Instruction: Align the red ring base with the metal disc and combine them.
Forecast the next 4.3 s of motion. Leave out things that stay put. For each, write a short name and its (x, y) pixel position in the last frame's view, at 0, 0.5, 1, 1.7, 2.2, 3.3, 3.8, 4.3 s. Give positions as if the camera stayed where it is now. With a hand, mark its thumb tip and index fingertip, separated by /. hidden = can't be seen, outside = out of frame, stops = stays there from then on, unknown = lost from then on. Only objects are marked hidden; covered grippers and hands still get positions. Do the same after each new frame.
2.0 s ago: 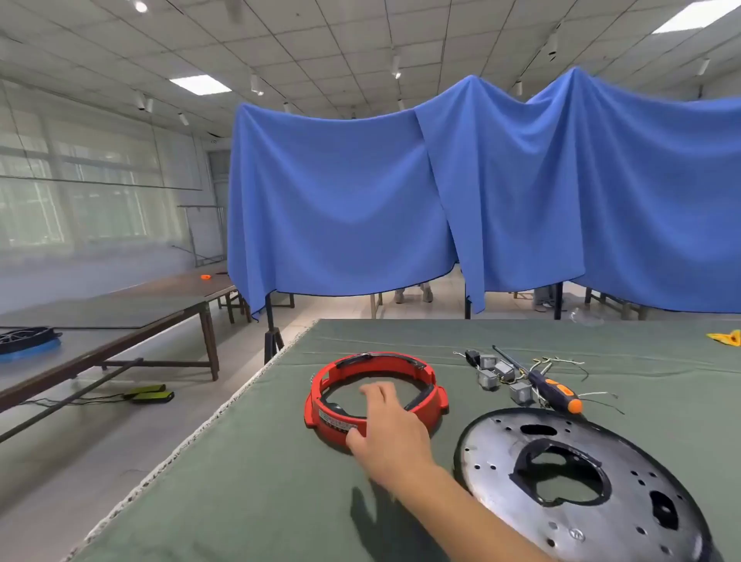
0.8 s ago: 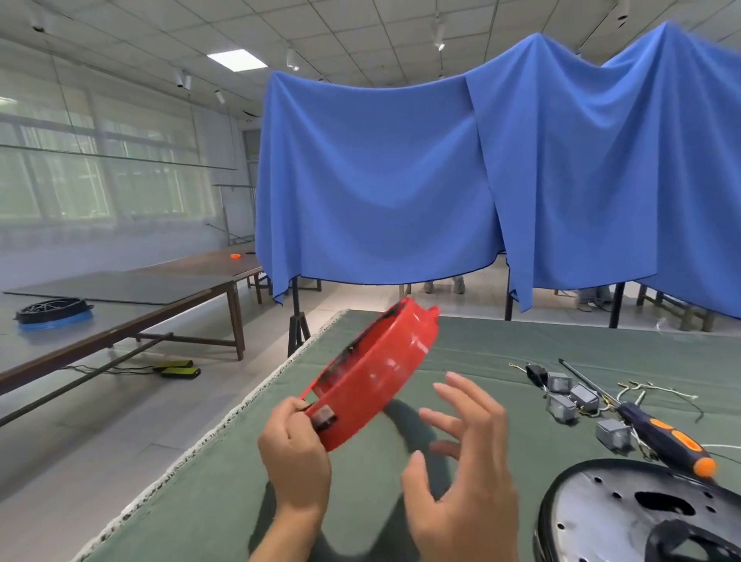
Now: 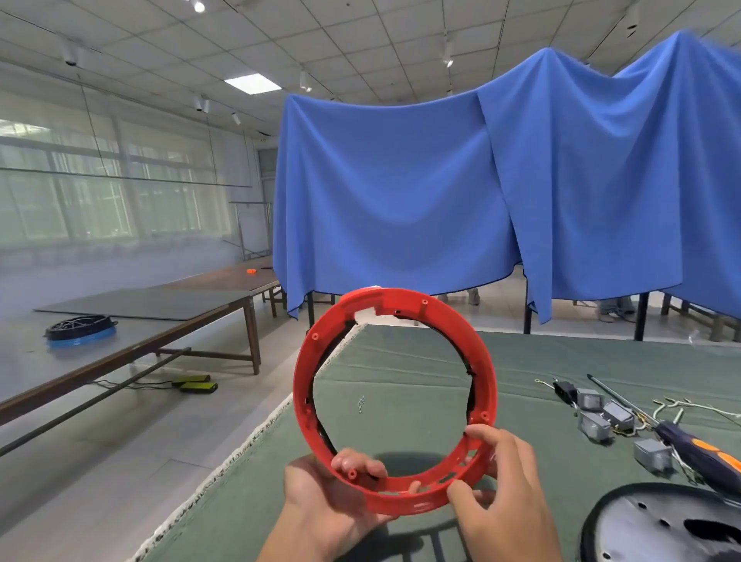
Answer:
red plastic ring base: (395, 400) (415, 401) (446, 437) (445, 444) stops
perforated metal disc: (666, 531) (666, 531) (666, 531) outside (617, 415) outside (608, 444) (549, 438)
left hand: (340, 453)/(333, 469) (366, 433)/(394, 414) (420, 475)/(415, 428) (472, 517)/(469, 488) (516, 398)/(524, 402) (539, 459)/(582, 464) (531, 433)/(536, 427) (429, 394)/(453, 411)
right hand: (446, 488)/(452, 437) (447, 462)/(464, 443) (490, 491)/(495, 443) outside/(673, 561) outside/(580, 446) outside outside/(711, 437) (712, 516)/(688, 501)

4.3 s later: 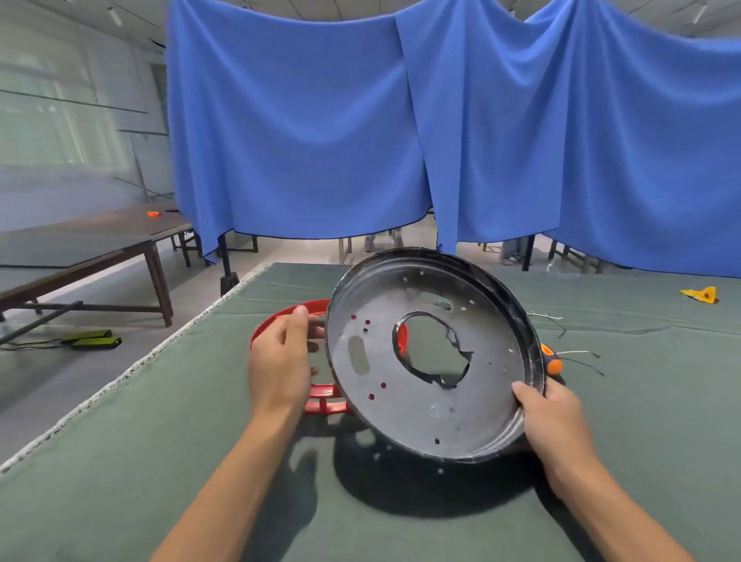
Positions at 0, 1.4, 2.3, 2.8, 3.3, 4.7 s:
red plastic ring base: (318, 353) (395, 371) (373, 377) (393, 377) (392, 372) (382, 367)
perforated metal disc: (435, 353) (422, 340) (399, 336) (460, 301) (439, 288) (444, 300)
left hand: (301, 307)/(324, 322) (343, 365)/(327, 300) (270, 306)/(319, 315) (313, 346)/(332, 314) (301, 339)/(321, 296) (283, 325)/(302, 317)
right hand: (518, 384)/(504, 376) (492, 373)/(491, 360) (487, 316)/(478, 332) (534, 349)/(532, 343) (516, 331)/(519, 328) (504, 347)/(498, 351)

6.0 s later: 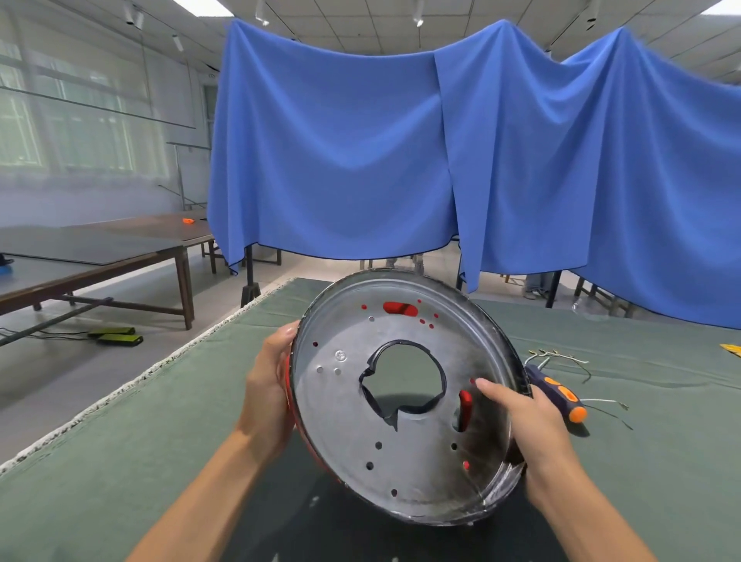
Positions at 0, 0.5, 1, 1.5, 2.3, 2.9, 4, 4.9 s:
red plastic ring base: (388, 400) (413, 381) (437, 367) (431, 366) stops
perforated metal disc: (408, 394) (436, 370) (439, 362) (431, 362) stops
left hand: (301, 326)/(337, 337) (315, 313)/(357, 333) (352, 365)/(353, 327) (342, 367)/(337, 315) (339, 351)/(329, 317) (339, 349)/(330, 321) (340, 351)/(330, 318) (341, 360)/(333, 327)
right hand: (469, 386)/(480, 374) (494, 375)/(517, 367) (498, 372)/(525, 360) (493, 372)/(510, 363) (493, 372)/(509, 365) (494, 364)/(513, 363) (497, 369)/(509, 372) (511, 357)/(521, 372)

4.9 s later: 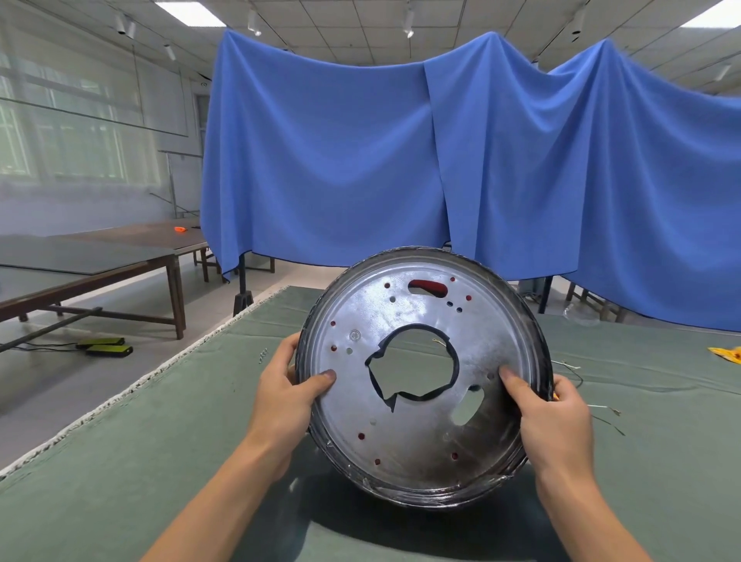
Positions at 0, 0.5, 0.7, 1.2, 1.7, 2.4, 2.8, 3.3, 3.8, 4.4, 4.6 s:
red plastic ring base: (421, 378) (417, 378) (408, 378) (405, 378) (402, 388) (391, 461) (395, 465) (396, 470) (388, 475) stops
perforated metal disc: (424, 375) (419, 374) (409, 372) (406, 372) (404, 380) (402, 408) (402, 412) (405, 413) (412, 428) (404, 426) (404, 423)
left hand: (333, 369)/(325, 336) (330, 368)/(321, 336) (323, 370)/(315, 338) (325, 376)/(315, 343) (321, 387)/(314, 355) (313, 412)/(310, 398) (312, 413)/(308, 401) (314, 365)/(303, 398) (269, 355)/(263, 363) (263, 352)/(263, 362) (298, 311)/(300, 317)
right hand: (502, 364)/(513, 379) (518, 367)/(504, 377) (525, 364)/(496, 383) (525, 353)/(496, 371) (522, 357)/(493, 385) (472, 420)/(486, 420) (477, 428)/(496, 424) (472, 406)/(503, 418) (468, 375)/(500, 399) (470, 363)/(503, 401) (509, 343)/(520, 376)

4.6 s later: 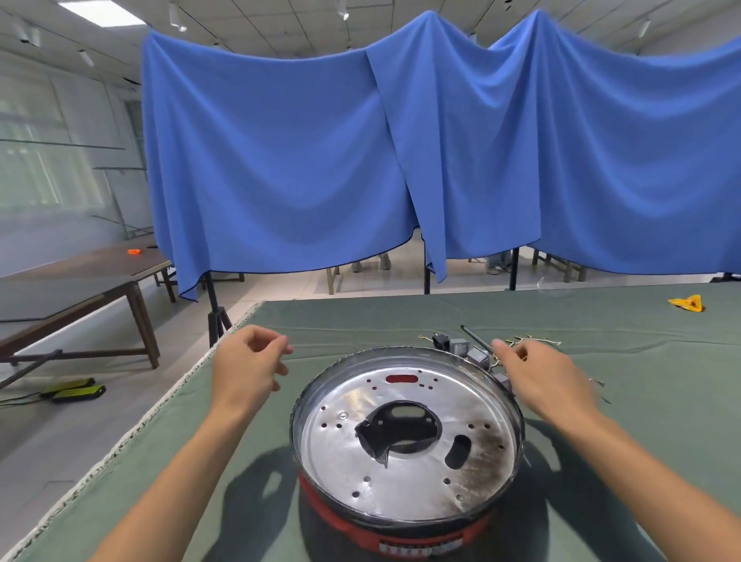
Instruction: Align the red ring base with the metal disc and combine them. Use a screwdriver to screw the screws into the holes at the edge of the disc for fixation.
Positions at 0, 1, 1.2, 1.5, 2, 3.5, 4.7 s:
black and orange screwdriver: (486, 345) (466, 307) (428, 325) (432, 338) (438, 336) (444, 341) (440, 316)
small dark screw: hidden hidden hidden hidden (298, 335) (311, 346) (303, 357)
left hand: (281, 340)/(284, 346) (367, 324)/(373, 322) (329, 337)/(338, 334) (307, 347)/(315, 343) (287, 337)/(295, 337) (304, 337)/(312, 342) (270, 353)/(307, 365)
right hand: (495, 337)/(510, 366) (512, 318)/(508, 317) (489, 299)/(486, 316) (499, 304)/(488, 325) (508, 302)/(499, 323) (516, 308)/(517, 331) (462, 284)/(461, 303)

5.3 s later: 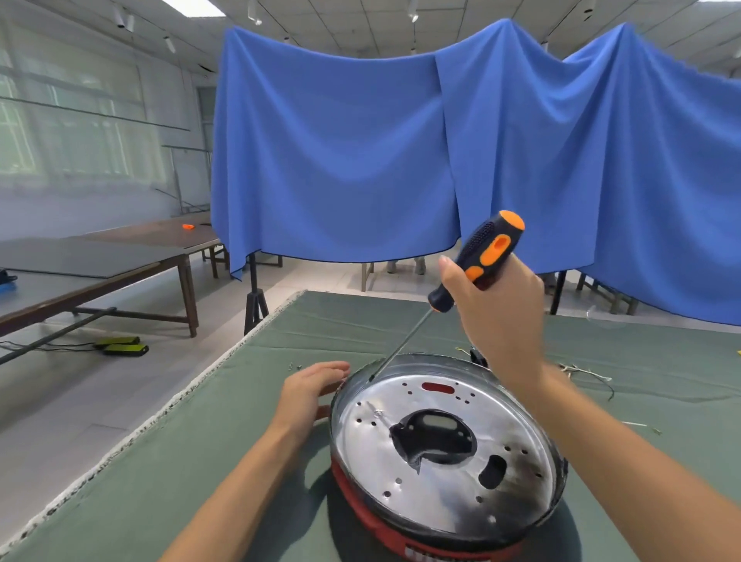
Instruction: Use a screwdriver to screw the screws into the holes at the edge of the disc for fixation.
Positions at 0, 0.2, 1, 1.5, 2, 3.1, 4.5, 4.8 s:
black and orange screwdriver: (449, 291) (441, 291) (415, 295) (416, 292) (398, 289) (374, 281) (359, 285) (362, 285)
small dark screw: (372, 379) (370, 378) (354, 399) (360, 398) (356, 398) (357, 411) (354, 396) (353, 395)
left hand: (342, 376)/(356, 368) (346, 393)/(359, 376) (345, 415)/(359, 374) (342, 416)/(359, 377) (341, 417)/(360, 378) (374, 350)/(381, 340) (366, 365)/(374, 359) (367, 368)/(374, 362)
right hand: (446, 254)/(466, 279) (438, 251)/(455, 277) (414, 255)/(436, 277) (414, 254)/(436, 276) (387, 253)/(416, 272) (356, 249)/(375, 250) (333, 260)/(350, 250) (341, 251)/(354, 217)

